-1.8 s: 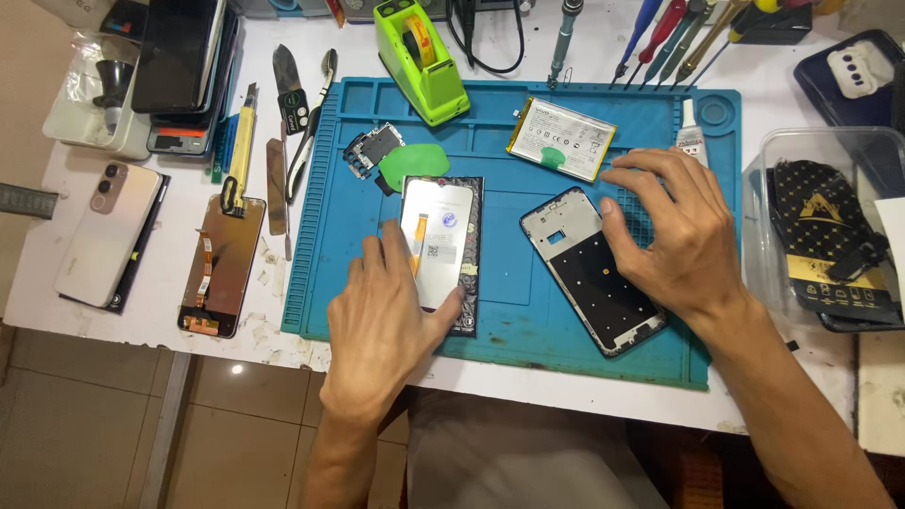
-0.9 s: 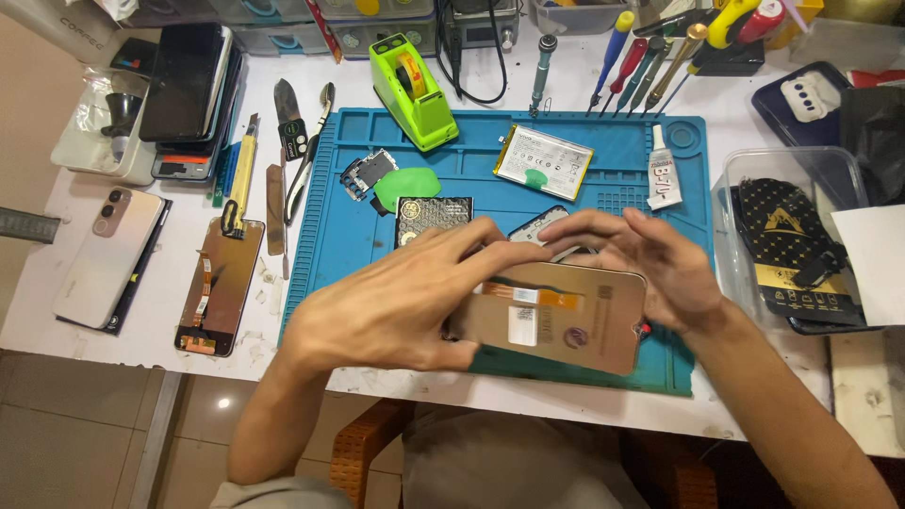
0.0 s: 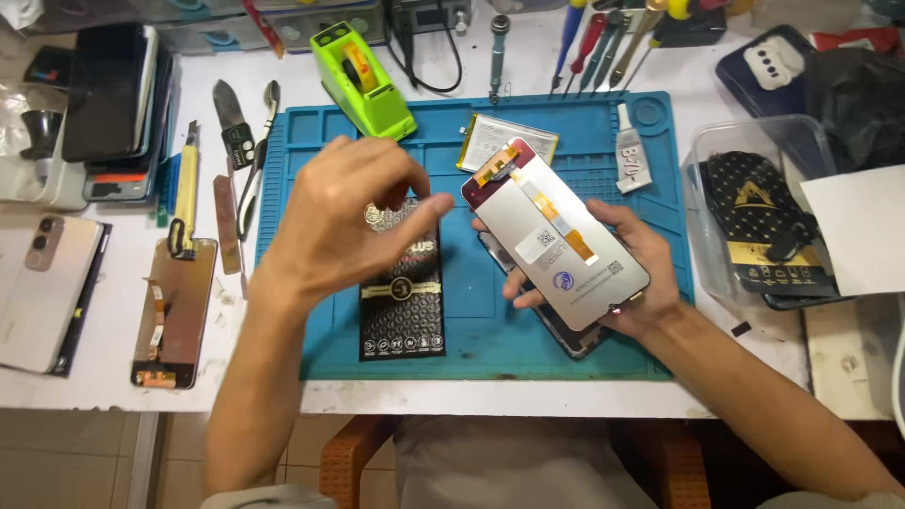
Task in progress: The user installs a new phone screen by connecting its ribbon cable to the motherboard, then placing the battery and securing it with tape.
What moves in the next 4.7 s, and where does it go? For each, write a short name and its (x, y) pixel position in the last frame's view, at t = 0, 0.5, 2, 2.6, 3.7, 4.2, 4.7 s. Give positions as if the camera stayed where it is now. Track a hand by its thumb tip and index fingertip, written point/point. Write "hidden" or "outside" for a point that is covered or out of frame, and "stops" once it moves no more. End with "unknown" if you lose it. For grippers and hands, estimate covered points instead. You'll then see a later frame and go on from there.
new phone screen with orange ribbon cable and QR sticker: (554, 235) (586, 215) (616, 208) (624, 193) (562, 283) (566, 288) (569, 303)
red protective film strip: (495, 170) (556, 141) (627, 127) (638, 108) (547, 206) (554, 211) (551, 221)
left hand: (450, 204)/(418, 208) (605, 315)/(594, 321) (601, 320)/(592, 302) (577, 275)/(571, 272) (239, 227)/(218, 241) (237, 184)/(214, 181) (267, 131)/(228, 129)
right hand: (592, 208)/(511, 219) (632, 208)/(563, 203) (666, 220)/(558, 224) (674, 205)/(603, 166) (596, 239)/(512, 229) (585, 232)/(540, 201) (592, 249)/(534, 207)

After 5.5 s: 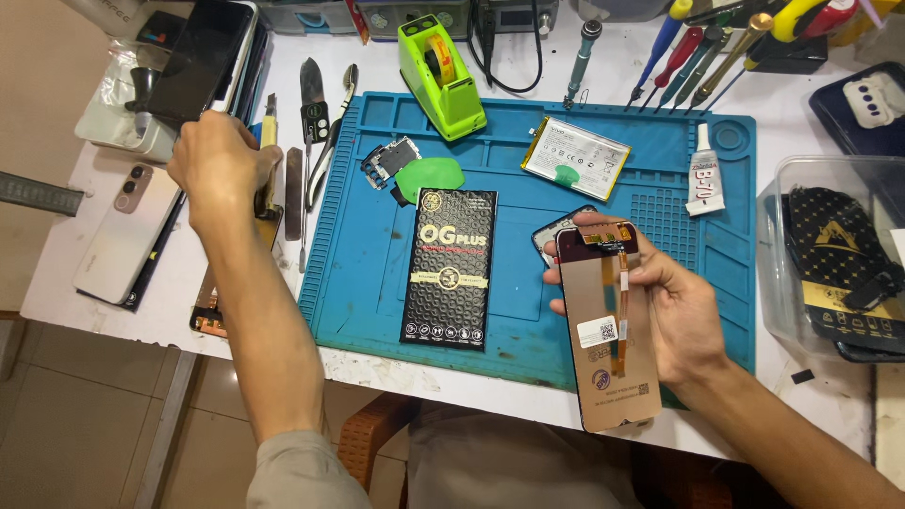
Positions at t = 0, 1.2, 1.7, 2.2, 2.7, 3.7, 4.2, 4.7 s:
new phone screen with orange ribbon cable and QR sticker: (608, 327) (620, 336) (625, 328) (624, 324) (611, 317) (608, 355) (611, 340) (612, 351)
yellow utility knife: (267, 153) (456, 184) (556, 246) (563, 251) (562, 263) (517, 215) (430, 161) (371, 172)
red protective film strip: (595, 242) (621, 251) (636, 256) (637, 251) (617, 248) (566, 241) (473, 199) (353, 83)
left hand: (278, 163)/(255, 156) (462, 194)/(437, 219) (578, 258)/(586, 265) (594, 270)/(591, 267) (577, 261)/(569, 260) (554, 220)/(553, 229) (463, 180)/(460, 191) (266, 103)/(265, 130)
right hand: (626, 281)/(580, 228) (638, 239)/(601, 234) (648, 249)/(614, 231) (643, 250)/(616, 234) (602, 277)/(588, 228) (580, 323)/(555, 276) (618, 253)/(588, 261) (612, 266)/(593, 235)

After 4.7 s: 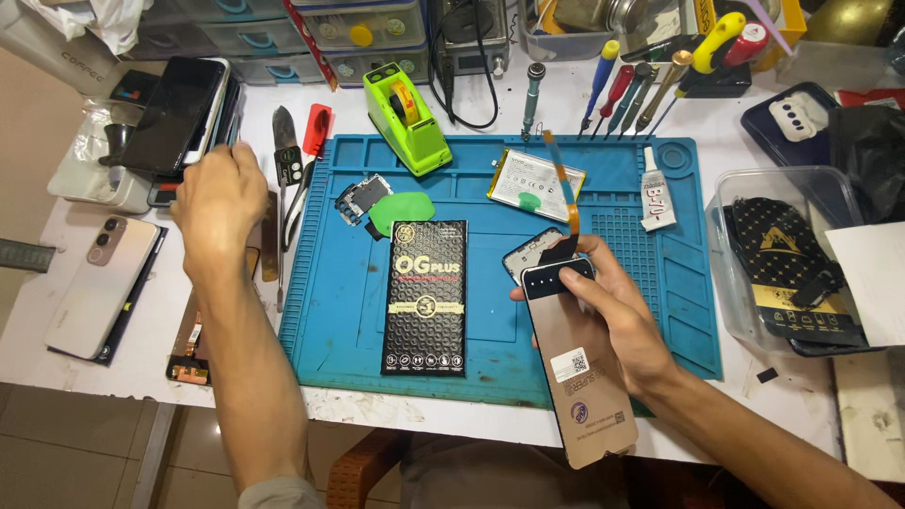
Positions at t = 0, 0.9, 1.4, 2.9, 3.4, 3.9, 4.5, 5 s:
new phone screen with orange ribbon cable and QR sticker: (578, 362) (569, 371) (562, 363) (543, 338) stops
yellow utility knife: (337, 212) (259, 230) stops
left hand: (238, 153)/(237, 178) (539, 276)/(527, 300) (556, 292)/(533, 313) (530, 266)/(524, 277) (426, 160)/(405, 139) (400, 178)/(396, 156) (386, 143)/(373, 87) (411, 98)/(408, 89)
right hand: (569, 281)/(552, 255) (562, 310)/(567, 289) (562, 339)/(574, 275) (543, 318)/(519, 303) (543, 303)/(518, 277) stops

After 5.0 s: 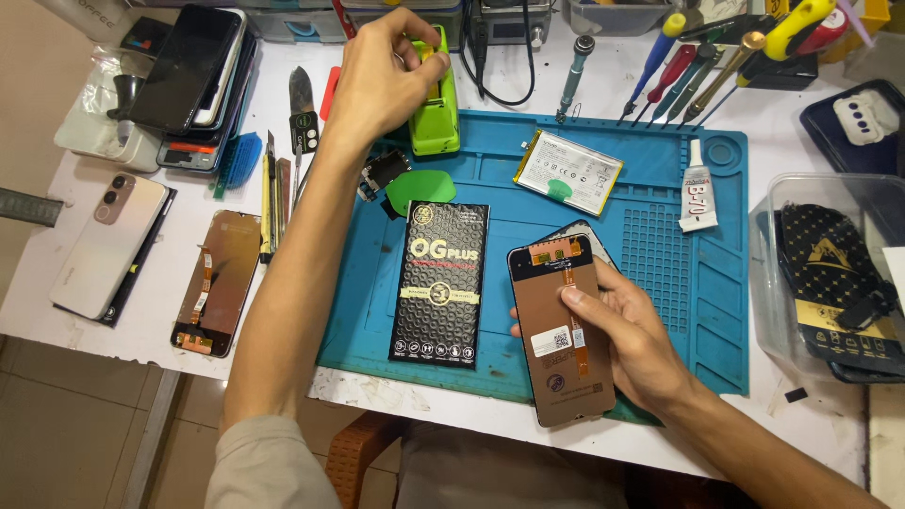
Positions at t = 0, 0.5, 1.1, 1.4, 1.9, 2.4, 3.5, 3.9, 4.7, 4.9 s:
left hand: (440, 65)/(437, 53) (422, 54)/(422, 57) (422, 61)/(424, 67) (417, 83)/(414, 82) (414, 86)/(414, 93) (412, 112)/(415, 118) (381, 77)/(396, 94) (425, 72)/(426, 106) (428, 122)/(435, 129) (425, 141)/(432, 145)
right hand: (565, 297)/(540, 267) (568, 299)/(541, 271) (567, 302)/(540, 274) (567, 303)/(537, 269) (571, 304)/(539, 269) (566, 304)/(538, 271) (573, 303)/(544, 272) (576, 307)/(542, 272) (568, 313)/(536, 286) (569, 312)/(539, 283)

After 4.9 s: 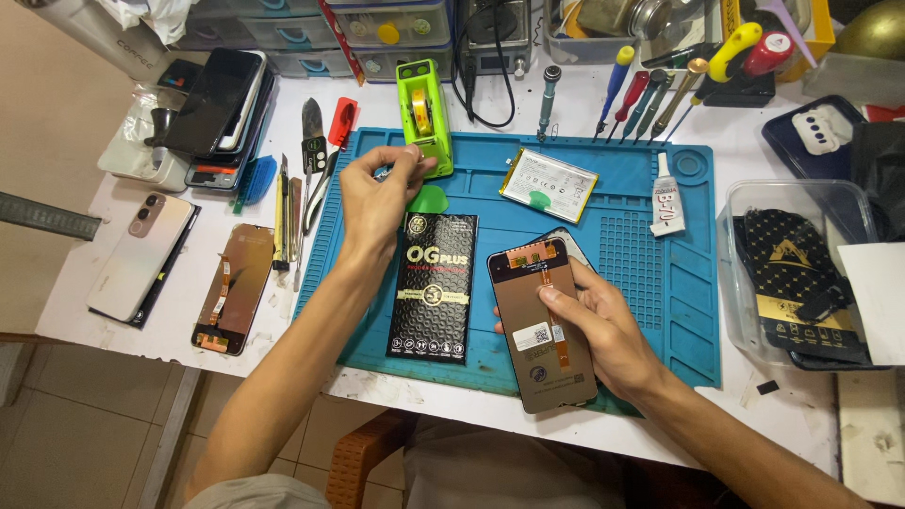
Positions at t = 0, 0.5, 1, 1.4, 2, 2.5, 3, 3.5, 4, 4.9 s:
new phone screen with orange ribbon cable and QR sticker: (542, 325) (542, 325) (540, 323) (537, 325) (541, 324) (548, 319) (551, 308) (548, 305) (544, 305) (541, 306)
small piece of amber tape: (423, 143) (425, 148) (424, 146) (429, 149) (454, 171) (455, 169) (517, 211) (535, 222) (538, 229) (543, 242)
left hand: (417, 159)/(424, 162) (423, 164)/(427, 167) (430, 159)/(427, 165) (435, 162)/(432, 167) (451, 183)/(449, 179) (445, 168)/(454, 165) (504, 218)/(524, 209) (526, 251)/(543, 209) (534, 252)/(541, 218) (536, 253)/(541, 227)
right hand: (537, 302)/(513, 278) (536, 303)/(511, 281) (535, 301)/(512, 282) (533, 300)/(509, 283) (536, 302)/(512, 278) (542, 297)/(519, 271) (547, 288)/(522, 263) (549, 292)/(530, 259) (551, 304)/(536, 259) (544, 301)/(533, 247)

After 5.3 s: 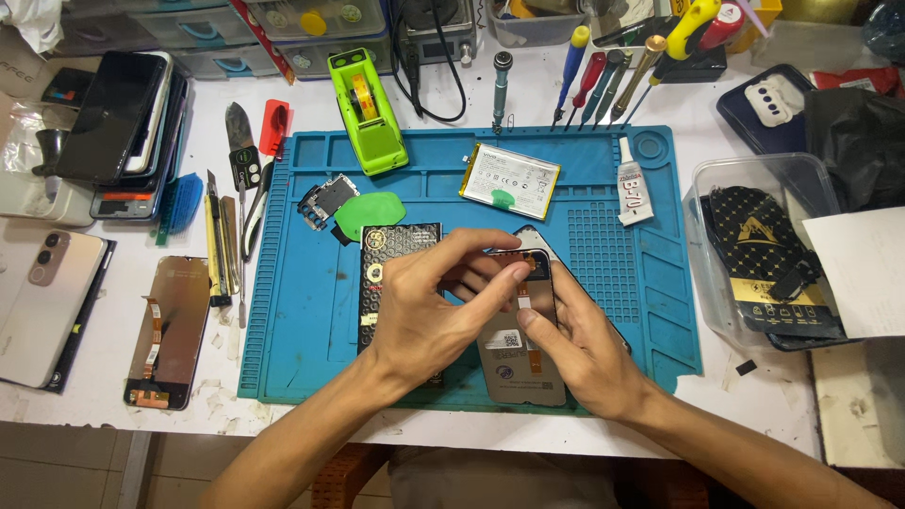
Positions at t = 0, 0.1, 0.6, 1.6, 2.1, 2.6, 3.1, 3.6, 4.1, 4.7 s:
left hand: (516, 270)/(518, 243) (514, 267)/(517, 241) (516, 267)/(518, 241) (511, 266)/(516, 241) (510, 265)/(515, 240) (517, 264)/(514, 238) (514, 264)/(514, 238) (515, 269)/(503, 245) (494, 257)/(479, 239) (501, 277)/(502, 271)
right hand: (526, 320)/(508, 264) (526, 322)/(507, 269) (526, 323)/(504, 274) (525, 324)/(505, 269) (524, 323)/(505, 265) (522, 324)/(505, 264) (527, 325)/(510, 267) (518, 318)/(499, 287) (527, 314)/(504, 269) (525, 321)/(498, 268)

